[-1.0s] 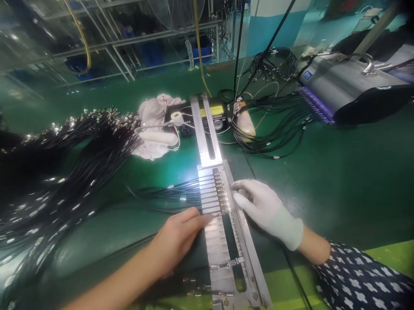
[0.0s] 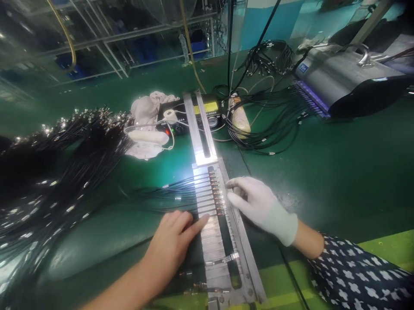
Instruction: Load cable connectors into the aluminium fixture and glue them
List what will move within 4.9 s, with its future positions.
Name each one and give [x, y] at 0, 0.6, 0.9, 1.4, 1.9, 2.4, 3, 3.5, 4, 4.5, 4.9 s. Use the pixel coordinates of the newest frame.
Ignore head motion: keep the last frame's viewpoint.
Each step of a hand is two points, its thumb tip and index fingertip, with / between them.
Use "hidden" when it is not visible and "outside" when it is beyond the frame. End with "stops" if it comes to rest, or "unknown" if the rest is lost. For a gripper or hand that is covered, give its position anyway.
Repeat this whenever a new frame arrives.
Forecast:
black cable with metal connector: [139, 243] [82, 284] [82, 284] hidden hidden hidden hidden hidden hidden hidden hidden
black cable with metal connector: hidden [164, 263] [181, 239] [216, 220] [217, 218] [217, 217] hidden hidden hidden hidden hidden
black cable with metal connector: hidden hidden hidden hidden hidden hidden [186, 229] [179, 236] [176, 238] [167, 246] [206, 263]
left hand: [192, 227]/[208, 218] [157, 269]/[155, 272] [174, 242]/[179, 247] [206, 226]/[215, 224] [208, 228]/[217, 223] [208, 225]/[216, 222] [184, 238]/[196, 235] [169, 254]/[176, 247] [165, 245]/[169, 249] [155, 257]/[158, 260] [194, 266]/[207, 265]

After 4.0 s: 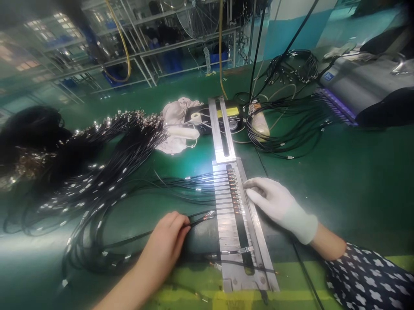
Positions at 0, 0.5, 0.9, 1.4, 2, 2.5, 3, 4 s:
black cable with metal connector: [195, 221] [189, 224] [223, 243] [226, 218] [230, 215] [225, 218] [229, 221] [228, 220]
left hand: [187, 225]/[189, 230] [181, 230]/[182, 234] [213, 244]/[224, 245] [216, 222]/[226, 220] [215, 218]/[230, 216] [208, 226]/[225, 218] [216, 231]/[229, 224] [210, 232]/[229, 222]

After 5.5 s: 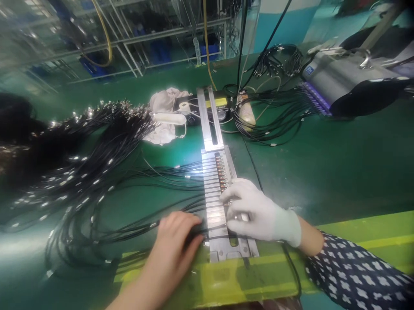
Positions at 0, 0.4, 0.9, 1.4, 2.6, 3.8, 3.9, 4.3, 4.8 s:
black cable with metal connector: [207, 229] [209, 215] [212, 210] [208, 215] hidden hidden hidden hidden hidden
black cable with metal connector: [219, 238] [219, 238] [219, 238] [224, 230] [224, 269] stops
black cable with metal connector: hidden hidden hidden hidden [213, 228] [222, 215] [223, 215] [218, 215] hidden
left hand: [192, 235]/[198, 230] [200, 220]/[211, 218] [199, 216]/[213, 213] [197, 229]/[208, 224] [203, 229]/[210, 232] [211, 221]/[222, 217] [210, 222]/[223, 218] [203, 221]/[216, 216] [187, 232]/[192, 238]
right hand: [228, 220]/[234, 223] [235, 190]/[233, 192] [235, 187]/[233, 190] stops

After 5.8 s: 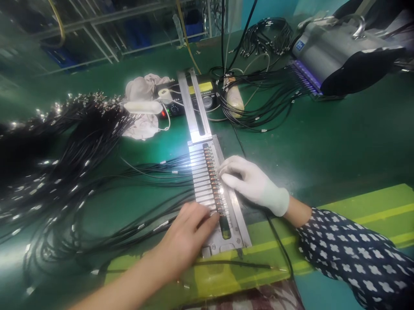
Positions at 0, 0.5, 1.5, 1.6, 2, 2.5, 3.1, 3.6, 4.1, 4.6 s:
black cable with metal connector: [213, 214] [212, 215] [206, 217] [203, 217] [205, 218] [195, 220] [195, 219] [213, 217] [219, 216] [219, 214]
left hand: [207, 223]/[219, 216] [199, 229]/[218, 219] [187, 227]/[199, 231] [188, 226]/[198, 231] [191, 226]/[199, 228] [186, 224]/[193, 229] [187, 226]/[193, 230] [206, 229]/[218, 225] [205, 227]/[223, 216] [204, 227]/[224, 222]
right hand: [222, 176]/[220, 183] [222, 176]/[220, 182] [224, 179]/[222, 184] [223, 179]/[222, 184] [223, 179]/[221, 183] [226, 191]/[229, 198] [222, 206]/[228, 217] stops

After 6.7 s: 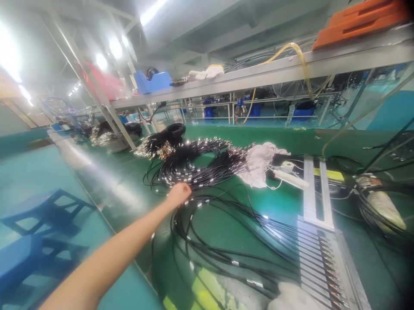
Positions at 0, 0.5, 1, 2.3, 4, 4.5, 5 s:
black cable with metal connector: [189, 196] [184, 168] [179, 146] [269, 143] hidden hidden hidden
left hand: [194, 188]/[191, 186] [188, 162]/[186, 161] [166, 119]/[163, 124] [170, 108]/[174, 101] unknown

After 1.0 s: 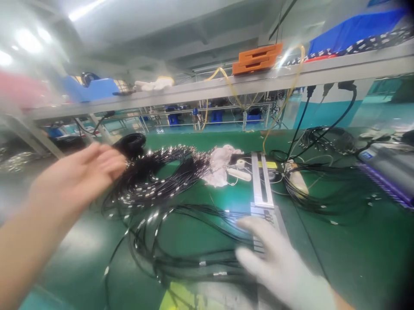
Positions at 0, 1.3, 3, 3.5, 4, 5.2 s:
black cable with metal connector: hidden hidden hidden hidden [234, 278] [266, 290]
black cable with metal connector: [126, 164] [206, 152] hidden hidden hidden hidden
left hand: [105, 137]/[100, 143] [112, 123]/[116, 117] unknown
right hand: [240, 252]/[235, 227] [302, 185]/[293, 200] unknown

